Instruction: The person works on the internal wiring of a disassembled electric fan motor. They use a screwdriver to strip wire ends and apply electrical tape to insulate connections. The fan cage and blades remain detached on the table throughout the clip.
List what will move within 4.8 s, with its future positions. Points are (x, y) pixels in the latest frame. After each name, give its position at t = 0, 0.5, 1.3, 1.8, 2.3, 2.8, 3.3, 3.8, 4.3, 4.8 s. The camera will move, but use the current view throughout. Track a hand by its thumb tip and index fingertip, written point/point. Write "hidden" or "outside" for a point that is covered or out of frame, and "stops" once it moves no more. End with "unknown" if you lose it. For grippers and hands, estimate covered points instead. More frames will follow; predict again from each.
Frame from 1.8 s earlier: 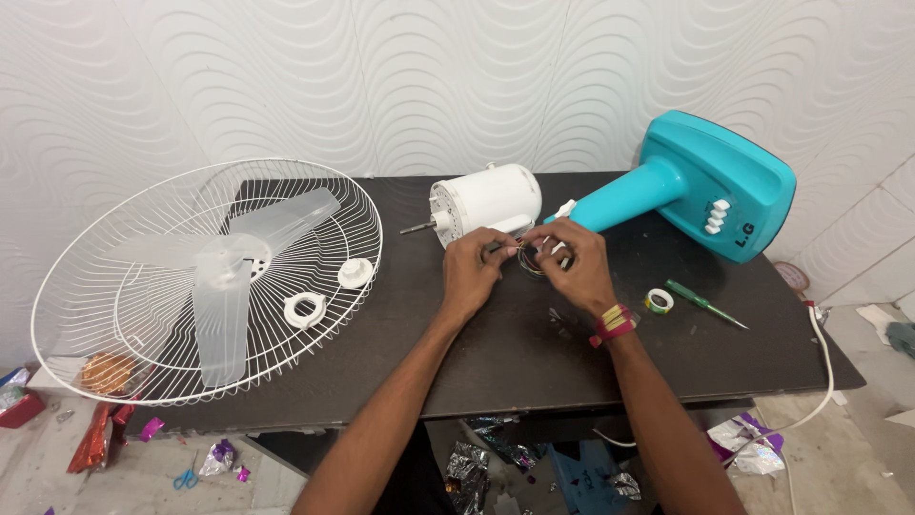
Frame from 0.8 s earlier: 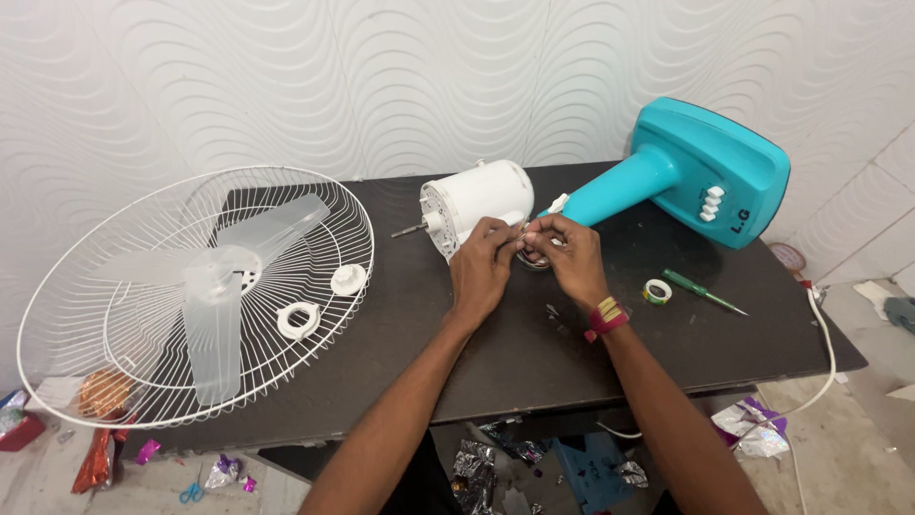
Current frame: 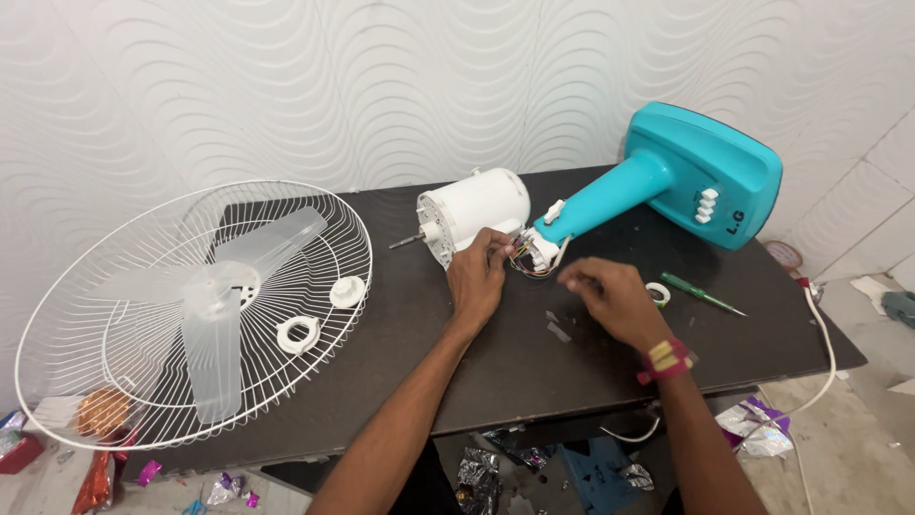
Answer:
small clear insulating sleeve: (552, 316) (552, 314) (532, 268) (520, 239) (515, 238) (519, 240) (519, 242) (518, 240) (518, 237) (511, 235)
right hand: (571, 283)/(562, 274) (558, 314)/(546, 303) (556, 309)/(564, 307) (531, 250)/(526, 239) (525, 238)/(547, 204) (524, 242)/(556, 210) (522, 240)/(553, 205) (518, 242)/(543, 212) (526, 232)/(544, 204) (510, 254)/(520, 217)

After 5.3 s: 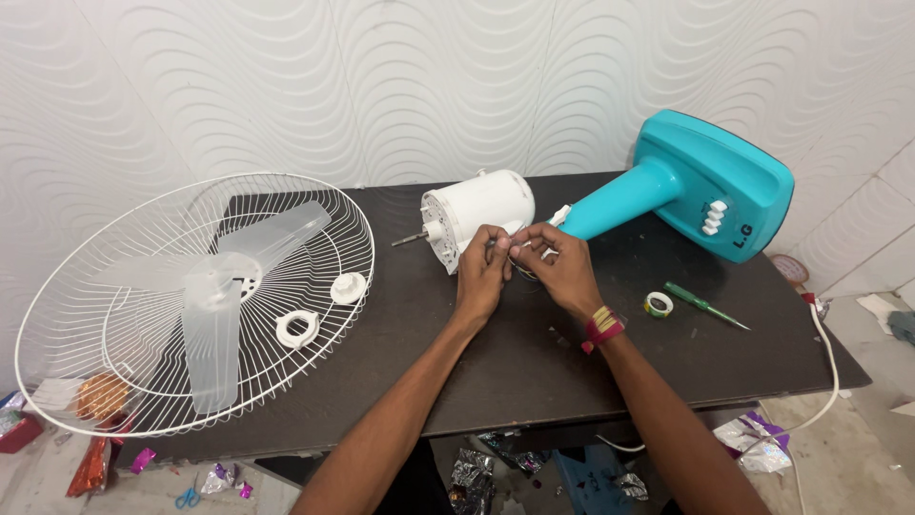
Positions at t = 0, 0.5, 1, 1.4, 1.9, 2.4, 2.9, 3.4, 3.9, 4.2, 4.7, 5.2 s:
left hand: (508, 236)/(510, 246) (504, 235)/(508, 244) (510, 237)/(508, 244) (510, 241)/(499, 233) (510, 241)/(493, 238) (507, 241)/(507, 237) (513, 242)/(499, 242) (514, 242)/(511, 241) (520, 251)/(518, 247) (518, 253)/(515, 251) (519, 247)/(517, 241) (517, 246)/(512, 243)
right hand: (513, 250)/(515, 241) (515, 257)/(520, 249) (514, 247)/(517, 239) (519, 241)/(522, 243) (519, 240)/(519, 241) (531, 237)/(530, 242) (524, 243)/(526, 248) (527, 237)/(521, 245) (524, 239)/(520, 247) (522, 237)/(520, 243) (534, 229)/(521, 237) (524, 245)/(529, 241)

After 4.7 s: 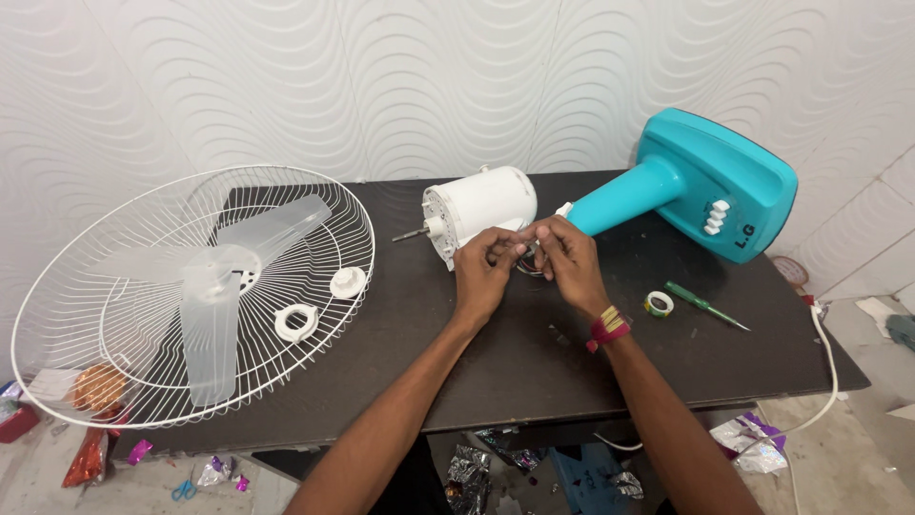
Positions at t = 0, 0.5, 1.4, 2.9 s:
right hand: (537, 227)/(524, 234) (527, 242)/(532, 239) (528, 244)/(522, 236) (532, 261)/(525, 249)

